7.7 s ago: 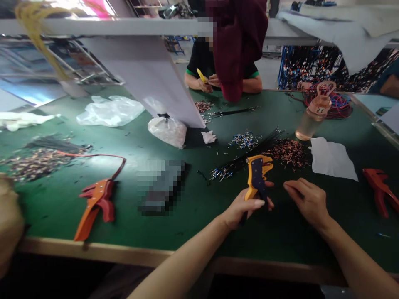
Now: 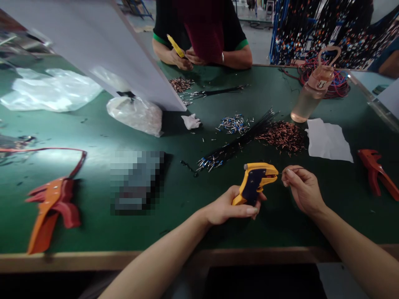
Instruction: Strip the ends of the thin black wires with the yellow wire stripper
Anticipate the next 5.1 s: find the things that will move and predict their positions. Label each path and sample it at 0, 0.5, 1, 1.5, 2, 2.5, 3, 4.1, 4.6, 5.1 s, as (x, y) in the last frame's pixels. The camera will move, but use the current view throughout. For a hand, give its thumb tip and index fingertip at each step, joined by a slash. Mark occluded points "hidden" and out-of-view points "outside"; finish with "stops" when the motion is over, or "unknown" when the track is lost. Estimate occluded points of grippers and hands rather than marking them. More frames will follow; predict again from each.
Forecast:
yellow and navy wire stripper: (254, 183) (251, 179) (241, 168) (245, 173) (250, 175) (245, 169) (231, 162) (224, 160) (237, 166) (248, 174)
thin black wire: (293, 169) (293, 170) (278, 175) (275, 176) (272, 183) (291, 162) (282, 158) hidden hidden hidden
thin black wire: hidden hidden hidden hidden hidden hidden hidden (273, 177) (295, 179) (291, 177)
left hand: (257, 213)/(264, 203) (259, 207)/(259, 204) (248, 199)/(260, 177) (247, 204)/(262, 190) (249, 207)/(262, 195) (248, 201)/(259, 187) (241, 189)/(250, 174) (239, 185)/(248, 170) (248, 196)/(256, 179) (254, 207)/(264, 188)
right hand: (284, 172)/(283, 175) (283, 171)/(281, 175) (271, 176)/(269, 181) (274, 179)/(266, 181) (263, 185)/(265, 192) (286, 163)/(285, 166) (278, 160)/(276, 157) (266, 179)/(264, 175) (275, 178)/(273, 181) (271, 179)/(272, 181)

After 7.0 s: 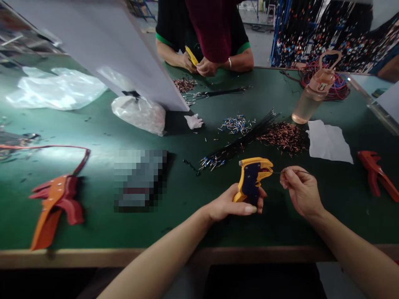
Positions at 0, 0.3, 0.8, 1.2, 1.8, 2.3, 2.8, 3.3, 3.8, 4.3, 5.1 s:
yellow and navy wire stripper: (251, 179) (253, 182) (253, 183) (253, 181) (241, 168) (249, 177) (246, 170) (243, 165) (220, 155) (232, 161) (231, 162)
thin black wire: (292, 170) (293, 171) (291, 172) (291, 171) (268, 184) (265, 177) (264, 173) hidden hidden hidden hidden
thin black wire: hidden hidden hidden hidden hidden hidden hidden hidden (254, 191) (287, 179) (295, 180)
left hand: (255, 213)/(264, 197) (256, 216)/(265, 201) (261, 214)/(262, 207) (266, 205)/(259, 206) (253, 195)/(262, 176) (253, 204)/(258, 198) (255, 195)/(260, 188) (252, 190)/(258, 183) (238, 174)/(241, 164) (246, 181)/(251, 167) (247, 185)/(252, 170)
right hand: (283, 170)/(282, 175) (282, 170)/(279, 175) (280, 171)/(278, 176) (280, 169)/(280, 176) (264, 183)/(262, 202) (256, 180)/(257, 185) (258, 175)/(262, 181) (287, 145)/(288, 139) (249, 190)/(251, 198) (271, 175)/(266, 174) (279, 176)/(277, 179)

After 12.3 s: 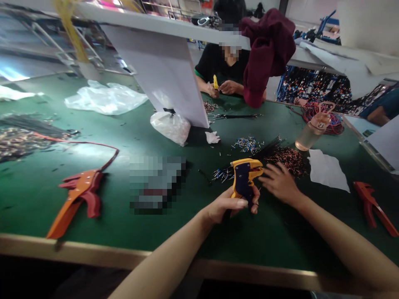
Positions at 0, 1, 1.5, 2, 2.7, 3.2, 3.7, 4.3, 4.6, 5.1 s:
yellow and navy wire stripper: (244, 179) (241, 171) (244, 175) (246, 177) (253, 182) (252, 185) (246, 178) (254, 189) (253, 189) (251, 185)
thin black wire: hidden (276, 183) (279, 186) (287, 193) (297, 217) (298, 220) (292, 187) (287, 181) stops
left hand: (244, 206)/(257, 196) (250, 193)/(258, 179) (253, 199)/(261, 182) (255, 200)/(263, 183) (263, 207)/(263, 200) (267, 204)/(258, 208) (256, 203)/(262, 193) (259, 217)/(266, 207) (261, 214)/(262, 211) (261, 206)/(258, 205)
right hand: (265, 184)/(259, 181) (264, 187)/(263, 188) (270, 184)/(268, 186) (271, 183)/(268, 188) (266, 190)/(265, 196) (264, 192)/(264, 198) (275, 182)/(274, 188) (272, 181)/(271, 184) stops

